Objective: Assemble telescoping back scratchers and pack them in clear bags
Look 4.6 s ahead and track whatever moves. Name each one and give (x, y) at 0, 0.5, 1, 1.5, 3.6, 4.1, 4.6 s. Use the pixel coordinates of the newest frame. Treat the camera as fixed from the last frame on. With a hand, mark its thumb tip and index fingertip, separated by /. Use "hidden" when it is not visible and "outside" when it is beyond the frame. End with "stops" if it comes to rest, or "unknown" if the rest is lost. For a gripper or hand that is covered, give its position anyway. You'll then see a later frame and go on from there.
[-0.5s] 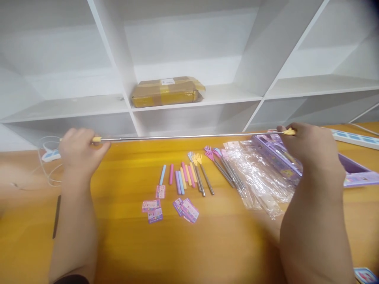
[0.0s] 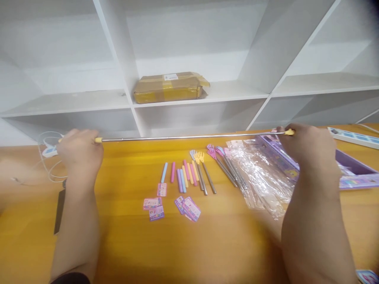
yellow telescoping back scratcher: (187, 136) (159, 161) (163, 164) (162, 165) (190, 137) stops
left hand: (92, 143)/(94, 148) (146, 160)/(151, 166) (149, 162)/(154, 169) (150, 163)/(155, 172) (78, 145)/(76, 147) (79, 145)/(76, 147) (82, 145)/(72, 149)
right hand: (282, 130)/(285, 133) (182, 162)/(187, 167) (187, 161)/(189, 164) (192, 164)/(188, 166) (307, 114)/(317, 135) (292, 117)/(304, 135) (294, 116)/(306, 135)

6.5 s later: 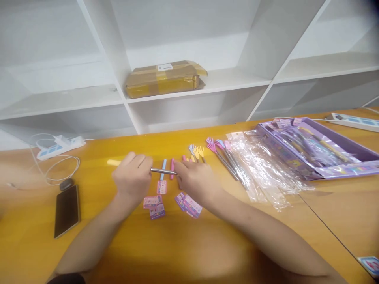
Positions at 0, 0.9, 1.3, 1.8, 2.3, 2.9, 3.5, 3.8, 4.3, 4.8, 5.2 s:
yellow telescoping back scratcher: (152, 170) (155, 136) (155, 134) (158, 133) (163, 132) (169, 134) (153, 158) (165, 159) (178, 164) (172, 174) (169, 172)
clear plastic bag: hidden hidden hidden hidden hidden hidden hidden hidden hidden (263, 167) (281, 151)
left hand: (139, 167)/(142, 175) (60, 147)/(56, 149) (66, 147)/(63, 147) (64, 145)/(59, 147) (77, 143)/(71, 146) (88, 143)/(82, 146) (146, 157)/(151, 164) (156, 161)/(160, 165) (170, 176)/(168, 181) (177, 187)/(175, 190) (174, 185)/(175, 179)
right hand: (184, 171)/(178, 172) (252, 114)/(259, 128) (257, 115)/(260, 127) (262, 115)/(265, 126) (262, 121)/(277, 129) (271, 132)/(274, 133) (182, 166)/(176, 167) (188, 160)/(185, 162) (200, 147)/(195, 140) (251, 162)/(257, 155) (283, 145)/(281, 149)

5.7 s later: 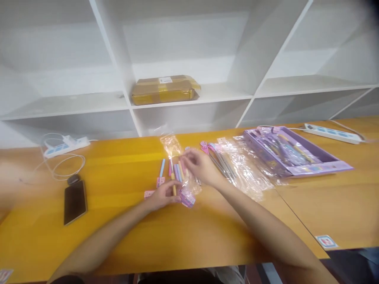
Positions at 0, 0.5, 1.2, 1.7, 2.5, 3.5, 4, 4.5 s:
yellow telescoping back scratcher: (172, 170) (167, 171) (184, 182) (187, 181) (188, 179) (191, 179) (187, 183) (185, 187)
clear plastic bag: (179, 162) (163, 175) (134, 161) (147, 162) (148, 165) (156, 170) (157, 172) (164, 179)
left hand: (180, 198)/(182, 190) (178, 194)/(177, 197) (159, 172)/(158, 172) (161, 172)/(162, 171) (165, 176)/(167, 176) (165, 176)/(167, 178) (168, 177)/(171, 180) (174, 187)/(178, 188)
right hand: (181, 158)/(183, 159) (165, 171)/(167, 174) (190, 189)/(182, 184) (192, 184)/(186, 184) (194, 179)/(192, 181) (196, 180)/(195, 181) (190, 184)/(191, 186) (186, 188)/(194, 192)

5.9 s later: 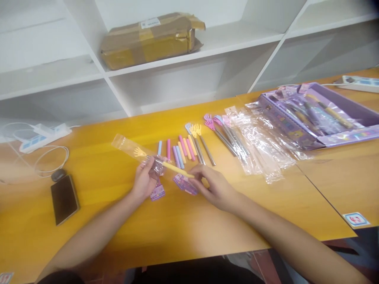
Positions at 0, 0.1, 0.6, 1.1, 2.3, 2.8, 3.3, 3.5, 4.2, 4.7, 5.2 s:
yellow telescoping back scratcher: (163, 163) (163, 164) (162, 165) (163, 165) (160, 163) (162, 165) (164, 169) (162, 171) (166, 169) (170, 177) (170, 186)
clear plastic bag: (145, 156) (146, 157) (157, 159) (160, 161) (155, 158) (159, 162) (160, 166) (157, 166) (161, 163) (168, 172) (167, 178)
left hand: (154, 157)/(159, 158) (157, 159)/(161, 160) (175, 179)/(180, 182) (175, 179)/(178, 180) (187, 191)/(182, 185) (188, 195)/(185, 191) (188, 201)/(185, 200) (187, 200)/(186, 201) (185, 196)/(188, 193) (165, 169)/(169, 163) (165, 171)/(167, 169)
right hand: (192, 180)/(190, 178) (191, 183)/(192, 182) (184, 195)/(189, 193) (185, 208)/(187, 191) (185, 188)/(188, 189) (184, 191)/(181, 203) (183, 186)/(184, 206) (183, 186)/(183, 205) (187, 189)/(188, 202) (190, 202)/(199, 213) (194, 170)/(200, 175)

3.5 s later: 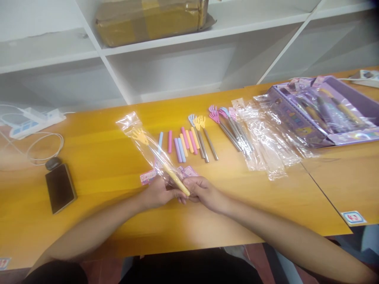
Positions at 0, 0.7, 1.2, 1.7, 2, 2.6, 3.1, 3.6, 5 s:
yellow telescoping back scratcher: (162, 164) (167, 161) (171, 170) (170, 179) (171, 176) (177, 190) (183, 211) (185, 215) (185, 227)
clear plastic bag: (157, 158) (162, 155) (168, 165) (167, 171) (168, 169) (176, 185) (184, 204) (185, 208) (185, 219)
pink and purple label card: hidden hidden hidden (193, 176) (189, 173) (193, 164) (185, 171) (185, 177) (207, 158)
left hand: (188, 194)/(186, 194) (186, 190)/(189, 187) (165, 162)/(169, 156) (165, 163)/(168, 161) (164, 164)/(169, 163) (163, 163)/(168, 157) (175, 171)/(182, 165) (175, 174)/(183, 166) (183, 181)/(190, 179)
right hand: (185, 180)/(184, 199) (189, 184)/(189, 196) (191, 197)/(199, 207) (197, 164)/(201, 169) (192, 183)/(196, 173) (200, 167)/(201, 168) (194, 175)/(191, 176) (192, 179)/(193, 181) (206, 163)/(211, 166)

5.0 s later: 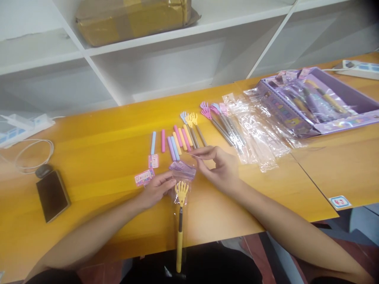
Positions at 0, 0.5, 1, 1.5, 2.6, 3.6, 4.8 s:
pink and purple label card: (198, 155) (181, 184) (184, 174) (190, 155) (185, 155) (180, 170) (184, 170)
left hand: (176, 180)/(184, 177) (174, 175)/(180, 176) (176, 177)/(183, 176) (178, 182)/(174, 163) (170, 180)/(181, 161) (165, 174)/(180, 160) (178, 184)/(190, 189)
right hand: (198, 161)/(203, 163) (189, 181)/(184, 183) (188, 175)/(189, 176) (191, 160)/(199, 163) (192, 159)/(187, 152) (189, 169)/(180, 165) (189, 161)/(185, 154)

